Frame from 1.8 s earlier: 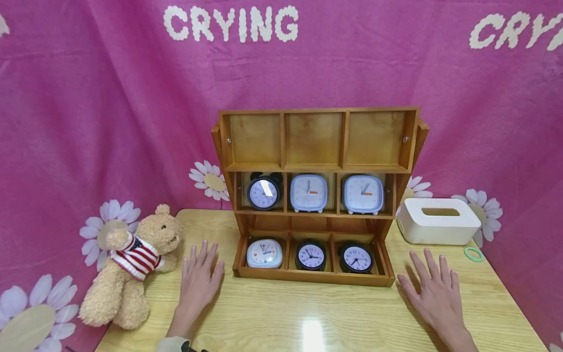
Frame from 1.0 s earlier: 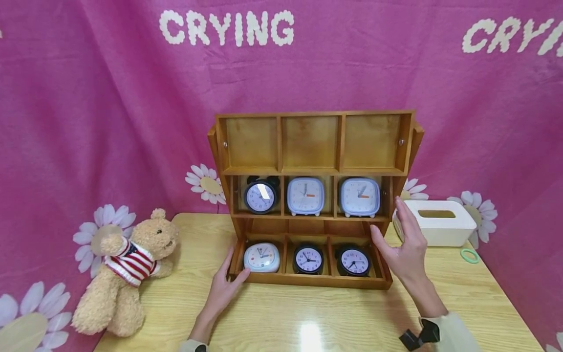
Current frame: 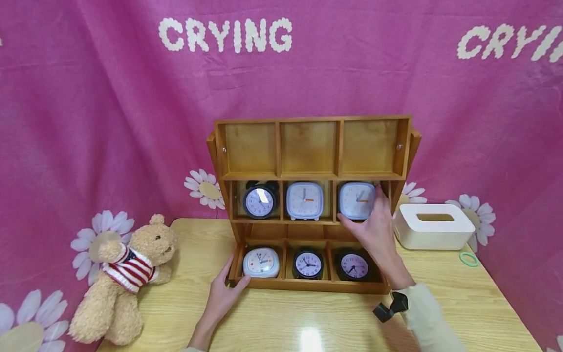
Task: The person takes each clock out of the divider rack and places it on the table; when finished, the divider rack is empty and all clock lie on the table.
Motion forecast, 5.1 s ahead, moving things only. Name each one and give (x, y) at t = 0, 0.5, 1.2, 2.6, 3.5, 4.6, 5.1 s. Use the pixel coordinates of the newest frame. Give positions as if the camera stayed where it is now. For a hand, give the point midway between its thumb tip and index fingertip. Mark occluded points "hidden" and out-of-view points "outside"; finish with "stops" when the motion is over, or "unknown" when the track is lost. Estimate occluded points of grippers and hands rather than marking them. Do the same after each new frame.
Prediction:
light blue square alarm clock: (357, 200) (359, 200) (364, 204) (419, 234) (427, 263) (448, 271) (467, 281)
right hand: (358, 199) (358, 199) (365, 202) (418, 230) (426, 258) (448, 266) (467, 274)

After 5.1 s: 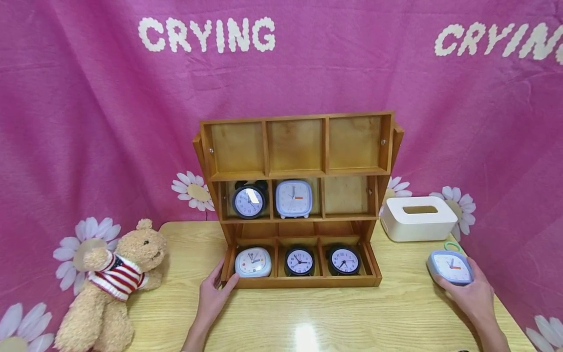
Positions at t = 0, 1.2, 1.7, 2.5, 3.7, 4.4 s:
right hand: (450, 262) (460, 261) (459, 245) (405, 230) (316, 208) (300, 199)

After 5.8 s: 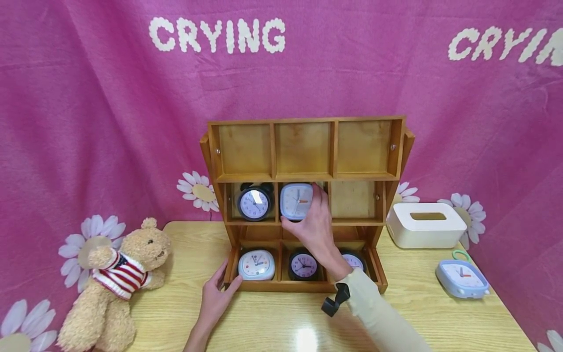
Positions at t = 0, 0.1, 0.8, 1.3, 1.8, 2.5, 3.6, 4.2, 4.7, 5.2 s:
light blue square alarm clock: (297, 201) (298, 201) (304, 207) (321, 218) (342, 230) (376, 252) (416, 262) (411, 269) stops
right hand: (300, 200) (301, 199) (307, 204) (324, 215) (344, 226) (376, 248) (417, 257) (413, 264) stops

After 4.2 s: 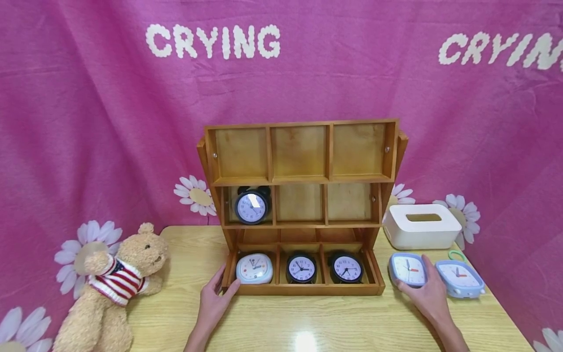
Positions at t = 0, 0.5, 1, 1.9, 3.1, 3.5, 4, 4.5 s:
right hand: (409, 265) (408, 264) (407, 263) (411, 260) (334, 240) (299, 238) (274, 227) (263, 215)

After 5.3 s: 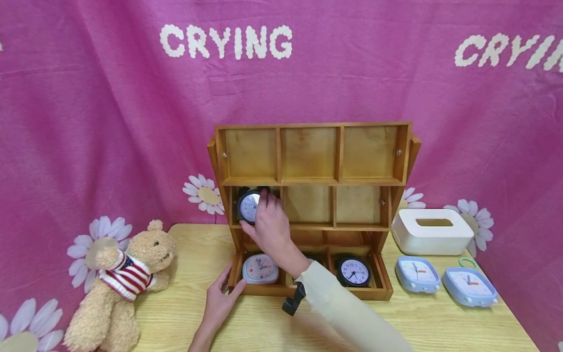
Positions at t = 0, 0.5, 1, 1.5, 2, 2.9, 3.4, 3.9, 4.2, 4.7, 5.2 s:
black twin-bell alarm clock: (253, 206) (251, 206) (252, 206) (259, 216) (290, 234) (356, 269) (399, 292) (447, 321) (464, 332) (496, 345) (502, 344)
right hand: (257, 205) (254, 207) (255, 206) (262, 214) (291, 230) (356, 263) (397, 283) (445, 312) (460, 323) (491, 336) (500, 336)

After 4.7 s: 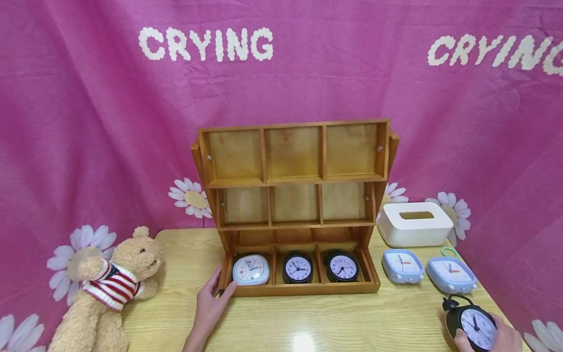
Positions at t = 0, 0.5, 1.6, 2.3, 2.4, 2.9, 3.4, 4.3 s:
left hand: (235, 269) (234, 268) (235, 268) (234, 268) (235, 268) (234, 269) (234, 268) (257, 264)
right hand: (470, 318) (478, 318) (461, 299) (399, 268) (391, 267) (368, 264) (365, 265) (364, 265)

